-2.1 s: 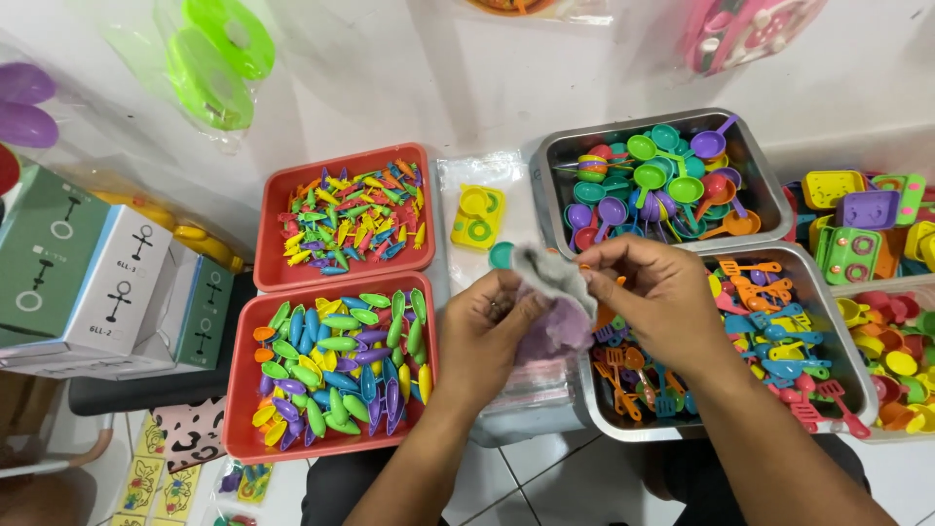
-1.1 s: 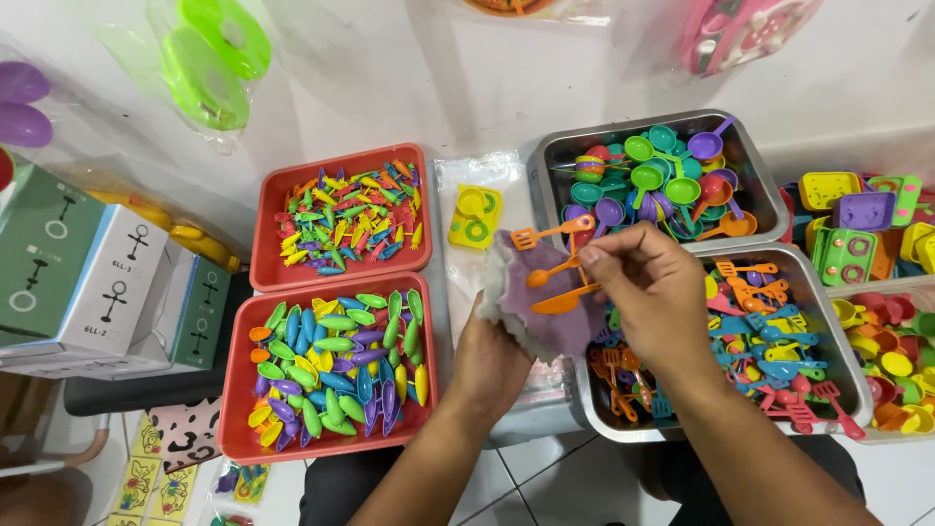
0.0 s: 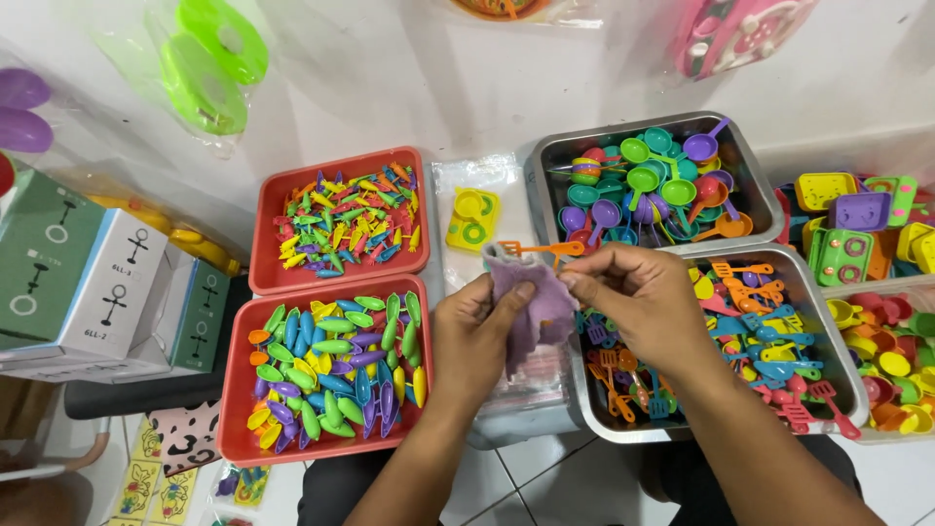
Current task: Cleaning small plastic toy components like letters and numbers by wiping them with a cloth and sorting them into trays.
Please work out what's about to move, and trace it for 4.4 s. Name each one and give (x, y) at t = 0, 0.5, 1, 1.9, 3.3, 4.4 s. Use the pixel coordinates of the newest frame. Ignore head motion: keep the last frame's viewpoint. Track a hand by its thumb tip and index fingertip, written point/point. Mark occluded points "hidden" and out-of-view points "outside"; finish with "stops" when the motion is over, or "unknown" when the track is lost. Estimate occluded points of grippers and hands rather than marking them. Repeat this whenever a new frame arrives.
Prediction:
orange toy cutlery set: (546, 266) (552, 271) (572, 232) (575, 243) (586, 258) (570, 259)
left hand: (537, 288)/(526, 309) (492, 269)/(504, 253) (488, 275)/(518, 264) (526, 272)/(529, 269) (549, 294)/(546, 279) (548, 288)/(546, 282)
right hand: (571, 282)/(568, 272) (573, 271)/(574, 263) (595, 248)/(600, 242) (556, 295)/(567, 248) (571, 277)/(574, 241) (574, 286)/(573, 257)

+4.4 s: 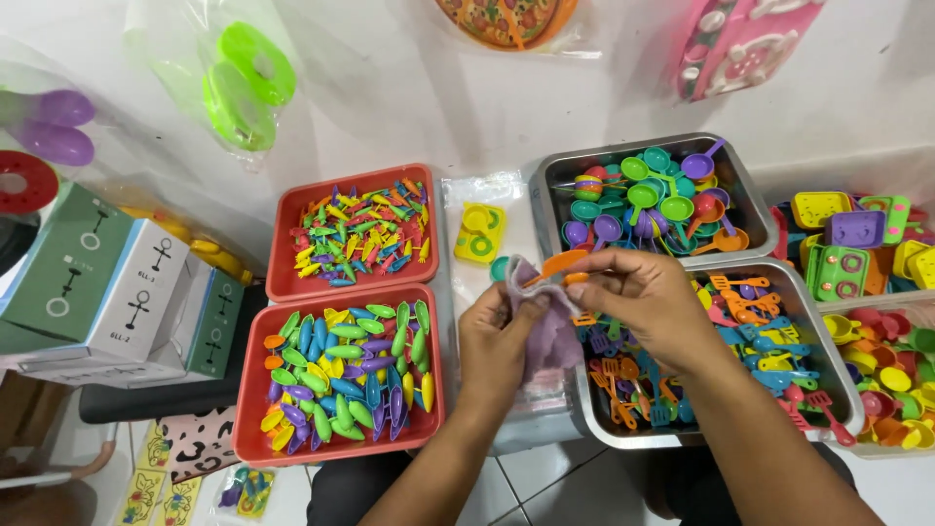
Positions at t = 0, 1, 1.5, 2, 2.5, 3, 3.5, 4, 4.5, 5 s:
purple and grey cloth: (544, 314) (434, 297) (446, 292) (546, 292) (579, 266) (577, 256) (564, 268) (567, 257) (550, 272) (549, 273)
orange toy cutlery set: (567, 273) (578, 262) (525, 273) (479, 283) stops
left hand: (545, 299)/(544, 294) (360, 284)/(437, 247) (446, 281)/(436, 258) (462, 293)/(447, 265) (485, 394)/(483, 367) (330, 352)/(326, 343) (344, 376)/(342, 370) (337, 237)/(340, 222) (348, 205)/(343, 196) (391, 216)/(398, 215)
right hand: (570, 298)/(569, 271) (597, 258)/(599, 247) (534, 292)/(532, 250) (563, 285)/(552, 273) (594, 257)/(590, 231) (589, 253)/(586, 230) (586, 257)/(572, 239) (590, 248)/(582, 234) (576, 258)/(562, 245) (566, 266)/(554, 248)

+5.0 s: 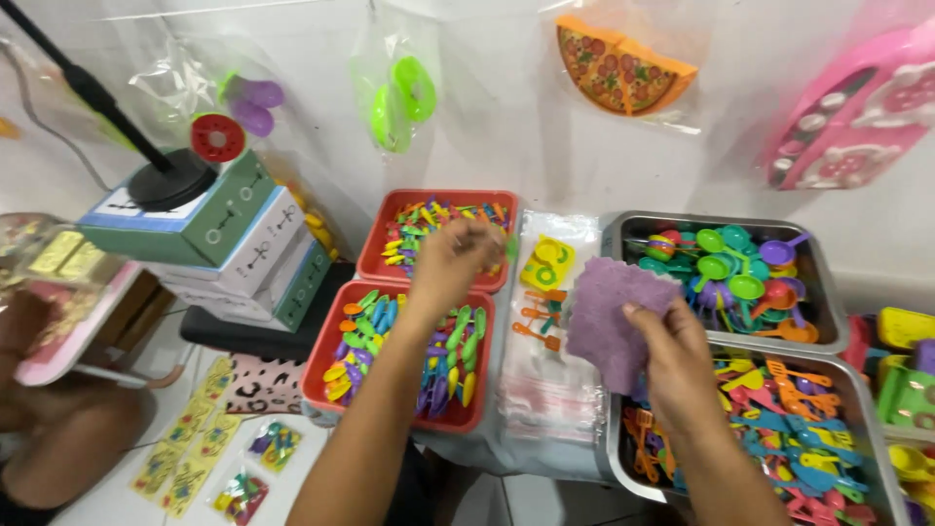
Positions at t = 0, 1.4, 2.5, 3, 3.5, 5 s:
purple and grey cloth: (617, 317) (582, 335) (624, 315) (614, 324) (605, 335) (624, 319)
small green toy corn piece: (510, 250) hidden (562, 291) (587, 322) (591, 346) (570, 309)
left hand: (492, 237)/(496, 237) (567, 342)/(558, 316) (563, 311)/(556, 301) (592, 341)/(590, 329) (575, 346)/(580, 318) (558, 316)/(554, 291)
right hand: (634, 314)/(626, 297) (580, 325)/(568, 333) (657, 306)/(645, 299) (630, 314)/(618, 314) (608, 321)/(598, 327) (628, 314)/(618, 309)

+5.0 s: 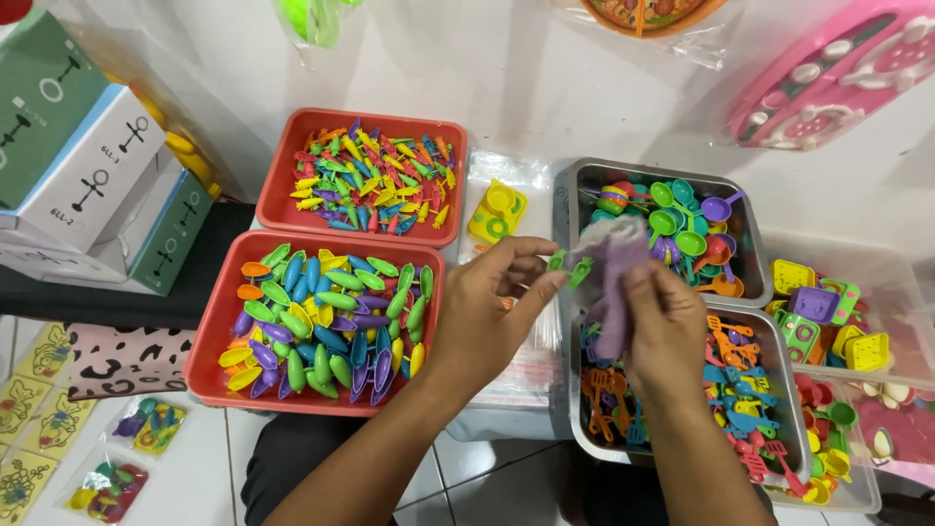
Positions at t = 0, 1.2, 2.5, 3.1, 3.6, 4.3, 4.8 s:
purple and grey cloth: (614, 278) (610, 289) (609, 260) (617, 270) (604, 301) (598, 313) (604, 289)
small green toy corn piece: (570, 267) (515, 289) stops
smooth green toy vegetable piece: hidden hidden (583, 261) (582, 270) (581, 294) (579, 325) (589, 311)
left hand: (558, 278)/(554, 246) (324, 315)/(343, 288) (593, 264)/(576, 255) (599, 287)/(604, 259) (584, 311)/(584, 280) (581, 313)/(577, 286) (589, 294)/(591, 290)
right hand: (619, 271)/(607, 265) (624, 288)/(619, 261) (612, 296)/(610, 256) (619, 283)/(626, 247) (612, 296)/(605, 277) (602, 317)/(591, 311) (609, 281)/(610, 285)

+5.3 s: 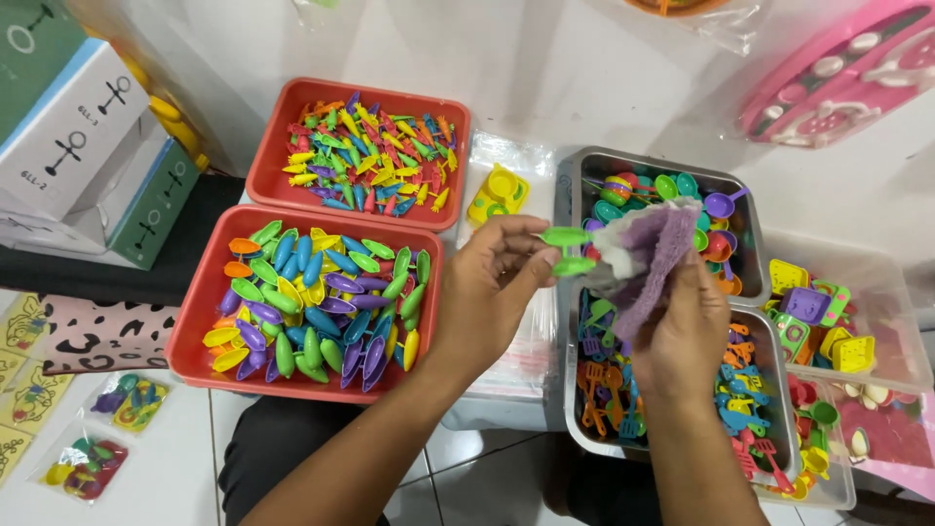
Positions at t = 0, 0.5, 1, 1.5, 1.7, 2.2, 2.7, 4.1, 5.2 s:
purple and grey cloth: (646, 263) (605, 282) (610, 284) (590, 274) (602, 283) (669, 270) (626, 287) (593, 325) (625, 197)
smooth green toy vegetable piece: (568, 250) (568, 273) (597, 277) hidden hidden hidden (480, 296) stops
left hand: (560, 260)/(556, 238) (580, 291)/(581, 236) (596, 305)/(586, 250) (585, 297)/(569, 259) (598, 303)/(583, 268) (513, 266)/(520, 233) (628, 302)/(584, 316) (575, 320)/(568, 333) (518, 369)/(523, 343)
right hand: (686, 248)/(654, 244) (609, 279)/(593, 268) (623, 274)/(603, 256) (603, 280)/(586, 279) (612, 268)/(604, 314) (664, 248)/(687, 234) (628, 267)/(632, 270) (612, 291)/(622, 250) (670, 174)/(656, 166)

